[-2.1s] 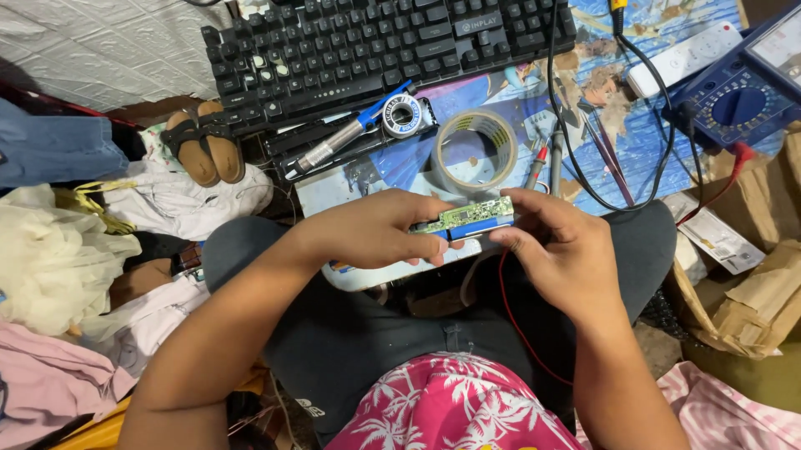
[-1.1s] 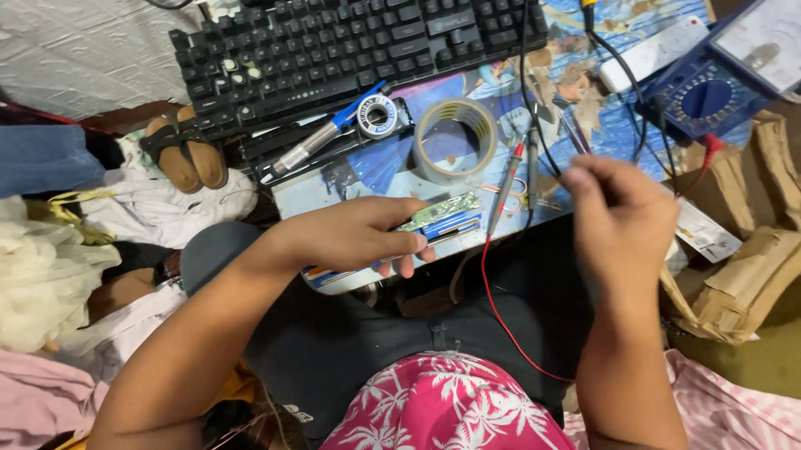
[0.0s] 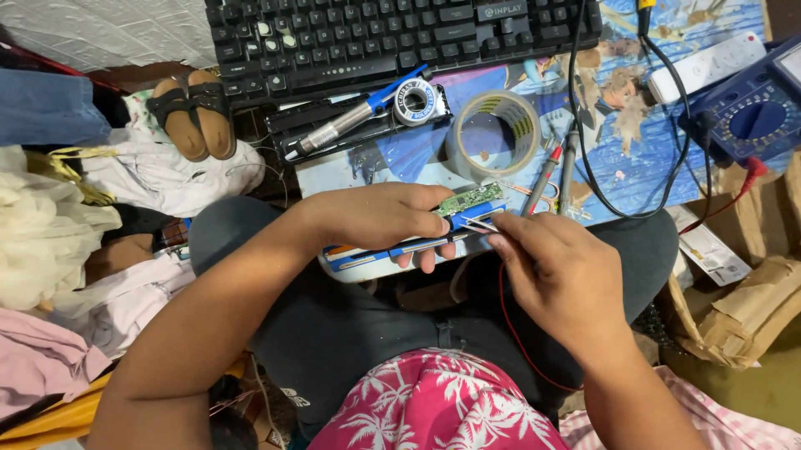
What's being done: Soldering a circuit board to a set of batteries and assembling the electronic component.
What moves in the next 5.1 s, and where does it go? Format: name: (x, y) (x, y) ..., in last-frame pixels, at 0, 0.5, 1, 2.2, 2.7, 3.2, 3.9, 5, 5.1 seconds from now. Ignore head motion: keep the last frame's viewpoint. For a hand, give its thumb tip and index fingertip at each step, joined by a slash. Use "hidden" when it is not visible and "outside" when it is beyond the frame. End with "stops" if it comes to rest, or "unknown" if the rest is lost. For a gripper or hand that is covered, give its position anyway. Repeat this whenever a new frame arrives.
reddish metal tweezers: (498, 233) (493, 228) (493, 229) (494, 231) (494, 232) (494, 231) (494, 232) (511, 235) (525, 232)
left hand: (448, 228)/(463, 234) (448, 229)/(461, 234) (448, 230)/(458, 235) (451, 228)/(467, 235) (452, 216)/(466, 242) stops
right hand: (498, 239)/(495, 217) (490, 231)/(490, 215) (490, 233)/(490, 217) (492, 234)/(490, 220) (492, 236)/(493, 222) (492, 234)/(492, 222) (488, 236)/(489, 224) (500, 239)/(503, 225) (512, 233)/(513, 219)

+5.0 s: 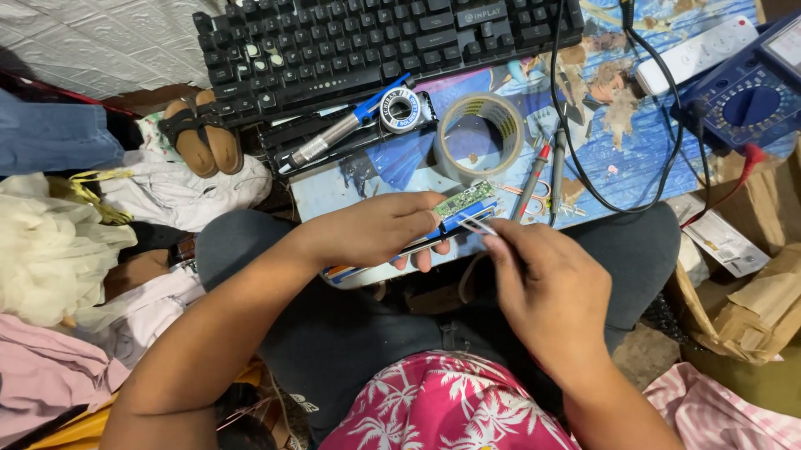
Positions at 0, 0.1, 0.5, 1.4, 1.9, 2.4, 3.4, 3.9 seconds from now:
reddish metal tweezers: (496, 234) (510, 231) (529, 222) (589, 176) (577, 174) (585, 185) stops
left hand: (435, 214)/(458, 239) (437, 216)/(461, 237) (436, 218)/(459, 241) (437, 218)/(452, 233) (437, 218)/(454, 234) (441, 225)/(453, 254) (437, 220)/(462, 223) (435, 212)/(458, 215)
right hand: (488, 238)/(490, 225) (500, 232)/(500, 218) (525, 225)/(526, 211) (596, 183)/(590, 163) (575, 181)/(576, 164) (467, 237)/(480, 190) (465, 236)/(468, 196) (466, 231)/(467, 190)

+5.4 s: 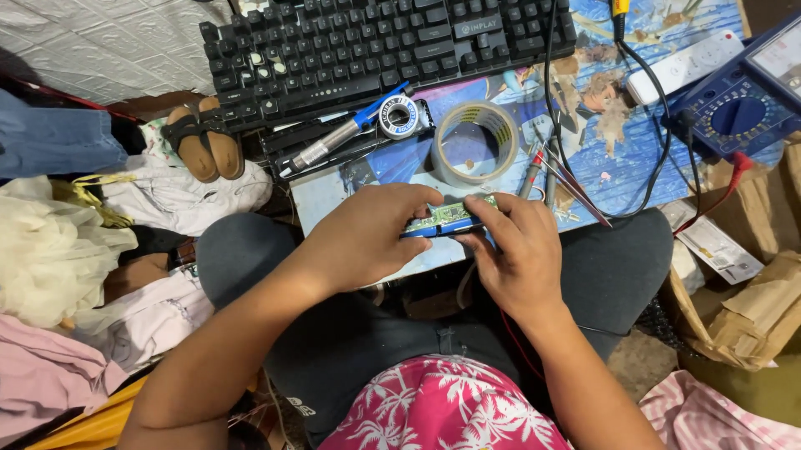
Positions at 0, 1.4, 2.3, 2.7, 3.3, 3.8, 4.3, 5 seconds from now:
blue battery pack with green circuit board: (419, 226) (414, 228) (418, 227) (418, 226) (417, 226) (420, 216) (428, 203) (415, 207)
left hand: (426, 243)/(438, 200) (439, 236)/(435, 204) (436, 233)/(435, 210) (434, 234)/(436, 211) (434, 237)/(433, 209) (436, 229)/(436, 200) (444, 217)/(445, 183) (347, 187)/(361, 171)
right hand: (459, 232)/(468, 196) (463, 232)/(475, 197) (464, 229)/(457, 213) (465, 229)/(456, 220) (551, 191)/(556, 177) (502, 215)/(514, 190) (499, 213)/(511, 186) (573, 174)/(577, 165)

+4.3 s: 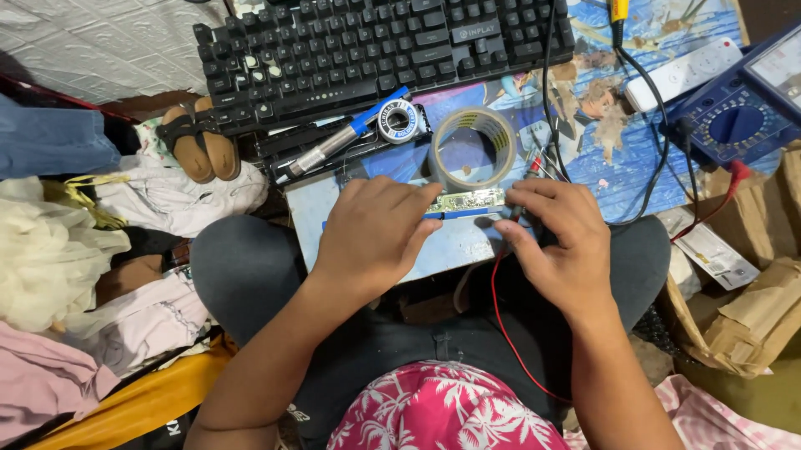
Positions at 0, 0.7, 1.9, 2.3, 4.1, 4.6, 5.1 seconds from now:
yellow-handled soldering iron: (619, 8) (619, 8) outside hidden outside (766, 263) (695, 315)
left hand: (438, 223)/(440, 188) (341, 192)/(355, 176) (331, 166)/(321, 182) (327, 162)/(338, 172) (382, 196)/(390, 182) (387, 204)/(405, 198) (402, 210)/(405, 210)
right hand: (494, 220)/(506, 193) (569, 182)/(573, 173) outside unknown

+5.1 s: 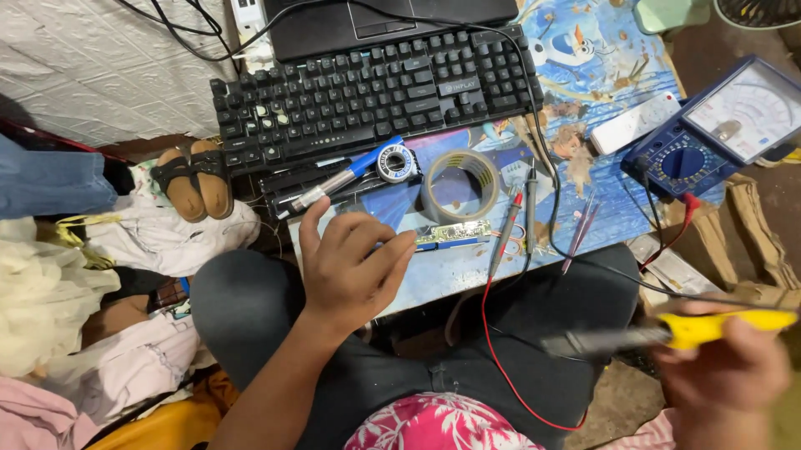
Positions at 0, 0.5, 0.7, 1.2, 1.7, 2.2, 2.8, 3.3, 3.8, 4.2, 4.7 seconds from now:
yellow-handled soldering iron: (676, 331) (563, 297) (570, 294) (635, 307) (642, 270) (564, 272) (551, 272) stops
left hand: (408, 239)/(411, 239) (414, 242)/(410, 251) (414, 240)/(411, 249) (417, 247)/(415, 252) stops
right hand: (732, 326)/(698, 304) (599, 307)/(581, 289) (616, 299)/(582, 284) (675, 303)/(633, 292) (657, 296)/(655, 280) (581, 283)/(586, 269) (564, 280)/(567, 267) stops

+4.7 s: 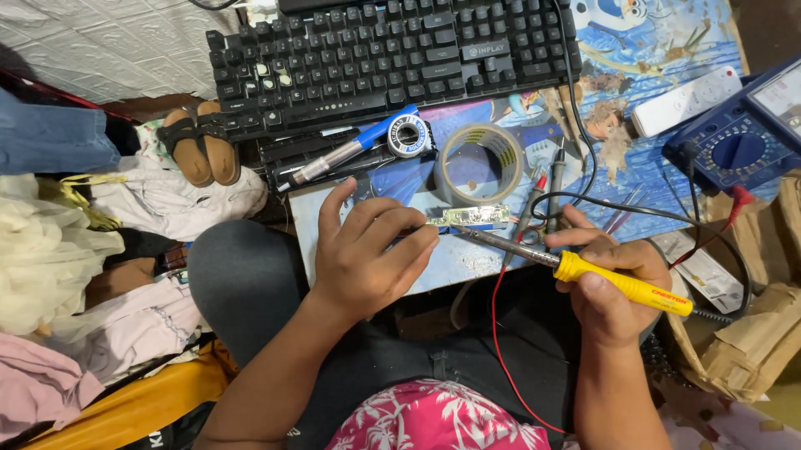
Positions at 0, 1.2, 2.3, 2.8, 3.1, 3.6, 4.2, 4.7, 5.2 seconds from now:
yellow-handled soldering iron: (569, 266) (570, 261) (599, 227) (623, 244) (640, 263) (658, 269) (654, 270) (627, 264) (624, 262)
left hand: (429, 225)/(427, 239) (429, 225)/(427, 240) (431, 228)/(429, 237) (431, 229)/(427, 240) (430, 231)/(428, 240) (435, 233)/(431, 237) (434, 224)/(468, 216) (477, 229)/(485, 238) (475, 227)/(484, 233)
right hand: (584, 276)/(590, 263) (591, 268)/(597, 260) (624, 230)/(625, 219) (654, 247)/(643, 234) (674, 272)/(660, 255) (698, 275)/(680, 264) (686, 281)/(670, 256) (655, 272)/(637, 251) (650, 270)/(632, 249)

